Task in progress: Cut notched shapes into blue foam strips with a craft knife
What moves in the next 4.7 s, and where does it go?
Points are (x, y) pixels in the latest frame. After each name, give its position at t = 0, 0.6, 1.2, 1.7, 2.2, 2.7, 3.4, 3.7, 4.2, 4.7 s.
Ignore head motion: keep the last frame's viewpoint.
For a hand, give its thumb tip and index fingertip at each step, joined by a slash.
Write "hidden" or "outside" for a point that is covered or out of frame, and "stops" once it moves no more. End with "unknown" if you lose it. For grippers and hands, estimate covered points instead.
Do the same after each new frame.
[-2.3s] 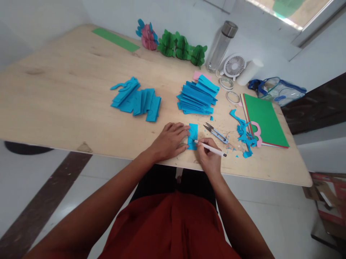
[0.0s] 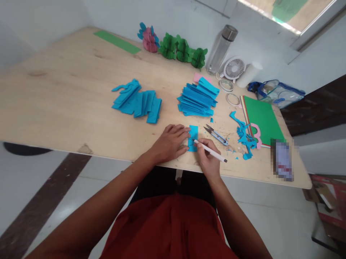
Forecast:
white pen: (210, 151) (203, 153) (203, 154) (202, 154) (201, 156) (201, 156) (202, 157) (208, 149) (206, 138) (205, 137)
right hand: (199, 144)/(197, 144) (195, 147)/(192, 141) (196, 147)/(192, 142) (196, 146)/(191, 143) (195, 146)/(191, 143) (195, 147)/(191, 142) (195, 146)/(191, 142) (198, 142)/(194, 139) (195, 132)/(194, 133) (194, 132)/(192, 132)

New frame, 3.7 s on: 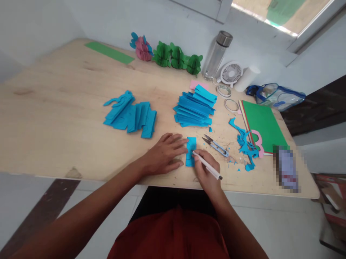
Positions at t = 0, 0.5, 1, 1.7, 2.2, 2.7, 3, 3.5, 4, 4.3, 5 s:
white pen: (208, 165) (205, 152) (204, 152) (205, 153) (203, 152) (204, 154) (204, 155) (206, 156) (207, 159) (206, 158) (204, 154)
right hand: (197, 158)/(192, 154) (193, 147)/(192, 147) (193, 147)/(191, 146) (193, 147)/(191, 147) (192, 147)/(191, 147) (192, 147)/(191, 148) (193, 148)/(191, 149) (194, 150)/(193, 151) (195, 152)/(194, 153) (195, 152)/(194, 153) (193, 148)/(192, 149)

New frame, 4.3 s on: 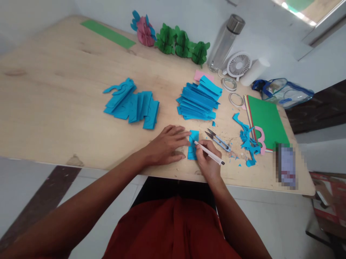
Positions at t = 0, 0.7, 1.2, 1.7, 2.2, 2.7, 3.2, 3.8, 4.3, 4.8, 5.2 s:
white pen: (209, 153) (207, 148) (207, 154) (205, 155) (213, 150) (212, 144) (211, 144) (212, 144) stops
right hand: (198, 146)/(197, 147) (196, 142)/(195, 143) (198, 146)/(194, 139) (197, 146)/(193, 139) (201, 143)/(197, 140) (197, 141)/(197, 143) (197, 141)/(196, 143) (197, 141)/(197, 143) stops

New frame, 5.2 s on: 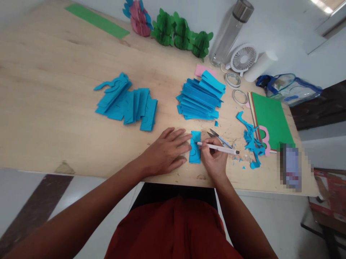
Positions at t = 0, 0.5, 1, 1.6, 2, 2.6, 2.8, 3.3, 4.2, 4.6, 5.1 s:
white pen: (218, 147) (218, 147) (218, 148) (222, 148) (218, 155) (204, 168) (203, 169) (204, 170) (239, 174) (239, 179) (236, 181)
notched blue template: (194, 147) (194, 147) (194, 147) (194, 147) (195, 147) (196, 149) (196, 149) (196, 149) (218, 159) (217, 162) (214, 165)
blue rectangular strip: (195, 147) (195, 147) (195, 147) (195, 147) (196, 148) (197, 148) (197, 148) (196, 147) (196, 148) (195, 147) (159, 124)
left hand: (184, 159)/(190, 151) (184, 159)/(190, 151) (184, 159)/(190, 151) (184, 159)/(190, 151) (184, 159)/(191, 151) (185, 160)/(194, 148) (186, 152)/(188, 145) (189, 146)/(189, 146) (188, 142)/(191, 136) (193, 136)/(195, 134) (155, 109)/(158, 107)
right hand: (204, 144)/(202, 146) (203, 143)/(202, 145) (204, 145)/(202, 146) (207, 141)/(206, 143) (207, 145)/(203, 139) (199, 159)/(193, 149) (199, 159)/(194, 149) (200, 159)/(194, 148) (220, 160)/(222, 153) (221, 162)/(223, 156) (218, 165)/(219, 158)

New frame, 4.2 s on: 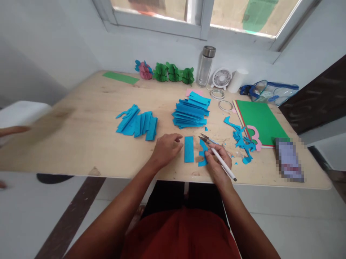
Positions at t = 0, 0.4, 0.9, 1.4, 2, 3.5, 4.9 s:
white pen: (223, 163) (224, 168) (221, 170) (220, 168) (222, 170) (222, 167) (193, 165)
notched blue template: (204, 153) (204, 156) (201, 158) (200, 157) (201, 158) (201, 156) (188, 153)
blue rectangular strip: (189, 150) (189, 149) (157, 133) (145, 122) stops
left hand: (181, 144)/(184, 140) (186, 140)/(187, 139) (154, 123)/(156, 122) (170, 120)/(172, 118) (182, 118)/(184, 123) (180, 153)/(185, 147) (180, 160)/(188, 152)
right hand: (205, 153)/(207, 148) (206, 155)/(209, 151) (203, 157)/(206, 153) (202, 155)/(205, 152) (204, 155)/(206, 152) (204, 155)/(207, 151) (190, 161)/(187, 149)

